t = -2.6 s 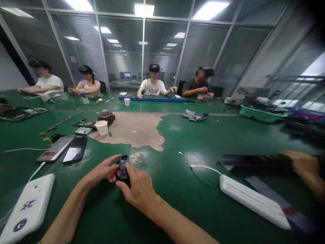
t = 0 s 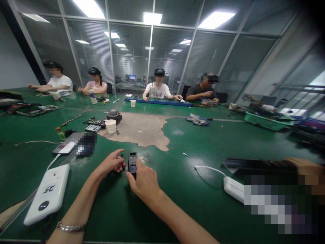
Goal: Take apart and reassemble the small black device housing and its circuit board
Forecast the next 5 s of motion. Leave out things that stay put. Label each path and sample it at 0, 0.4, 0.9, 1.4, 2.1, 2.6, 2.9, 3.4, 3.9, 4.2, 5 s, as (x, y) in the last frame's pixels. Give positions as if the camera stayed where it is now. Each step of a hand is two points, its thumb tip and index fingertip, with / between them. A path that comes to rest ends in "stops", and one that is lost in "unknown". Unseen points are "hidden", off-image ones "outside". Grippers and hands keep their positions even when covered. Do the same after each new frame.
small black device housing: (133, 165) (133, 164) (145, 155) (151, 165) (153, 163) (138, 159) (135, 164) (134, 165) (138, 157) (152, 160) (153, 165)
left hand: (125, 161)/(124, 149) (130, 161)/(128, 151) (130, 161)/(129, 151) (132, 162)/(130, 150) (133, 163)/(131, 151) (131, 162)/(131, 151) (129, 162)/(128, 152) (131, 161)/(129, 152) stops
right hand: (130, 172)/(138, 158) (129, 175)/(138, 155) (143, 164)/(150, 148) (150, 175)/(156, 157) (153, 170)/(160, 155) (135, 168)/(144, 151) (132, 171)/(141, 153) (131, 174)/(140, 159) (136, 166)/(144, 151) (152, 167)/(159, 154) (153, 171)/(159, 157)

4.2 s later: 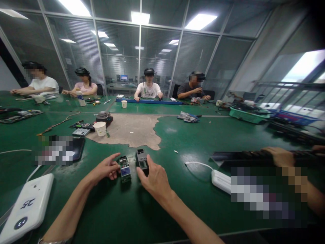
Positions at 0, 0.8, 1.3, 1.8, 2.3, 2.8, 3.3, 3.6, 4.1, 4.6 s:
small black device housing: (142, 161) (143, 165) (124, 163) (122, 168) (122, 167) (140, 159) (150, 167) (149, 167) (132, 160) (122, 164)
right hand: (142, 167)/(149, 154) (143, 171)/(149, 157) (121, 174)/(129, 157) (121, 177)/(129, 162) (120, 175)/(128, 160) (139, 165)/(146, 152) (148, 175)/(157, 161) (149, 176)/(156, 160) (130, 170)/(138, 153) (119, 174)/(128, 156)

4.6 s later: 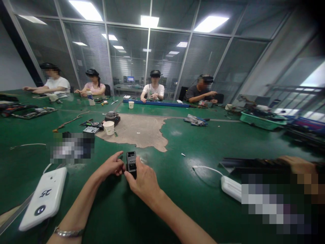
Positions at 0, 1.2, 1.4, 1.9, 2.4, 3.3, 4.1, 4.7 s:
small black device housing: (132, 163) (132, 162) (142, 158) (148, 165) (147, 165) (131, 161) (132, 166) (135, 158)
right hand: (129, 172)/(138, 156) (129, 171)/(139, 154) (141, 165)/(149, 151) (147, 172)/(155, 159) (148, 171)/(154, 158) (129, 169)/(138, 153) (129, 174)/(138, 160) (134, 166)/(142, 152)

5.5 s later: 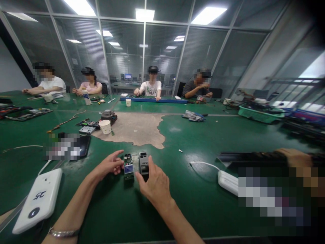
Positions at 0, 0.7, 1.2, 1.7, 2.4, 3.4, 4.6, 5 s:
small black device housing: (144, 164) (134, 159) (125, 163) (126, 167) (144, 162) (147, 167) (128, 165) (128, 167)
right hand: (141, 173)/(151, 156) (133, 171)/(141, 152) (123, 171)/(132, 155) (122, 175)/(134, 158) (143, 168)/(151, 153) (145, 174)/(153, 158) (125, 171)/(135, 153) (124, 178)/(135, 158)

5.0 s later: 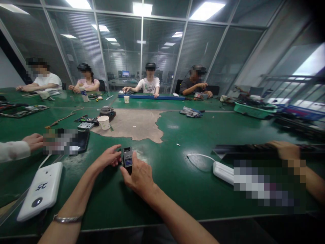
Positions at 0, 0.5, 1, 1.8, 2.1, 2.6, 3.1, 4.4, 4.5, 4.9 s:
small black device housing: (128, 159) (129, 156) (144, 157) (146, 160) (146, 153) (128, 154) (127, 159) (145, 159) stops
right hand: (124, 168)/(135, 150) (126, 165)/(136, 148) (144, 164)/(154, 147) (144, 168)/(153, 151) (144, 162)/(156, 145) (125, 162)/(136, 144) (124, 167)/(135, 150) (145, 164)/(155, 150) stops

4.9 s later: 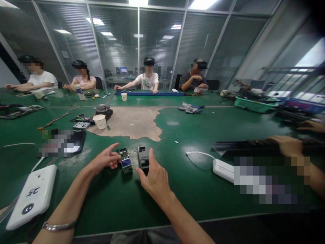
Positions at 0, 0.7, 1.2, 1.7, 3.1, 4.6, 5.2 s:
small black device housing: (143, 159) (129, 152) (121, 155) (124, 159) (143, 159) (128, 149) (127, 154)
right hand: (141, 168)/(152, 149) (126, 160)/(138, 141) (118, 164)/(130, 143) (119, 167)/(133, 144) (142, 166)/(153, 149) (125, 157)/(138, 138) (125, 164)/(133, 144)

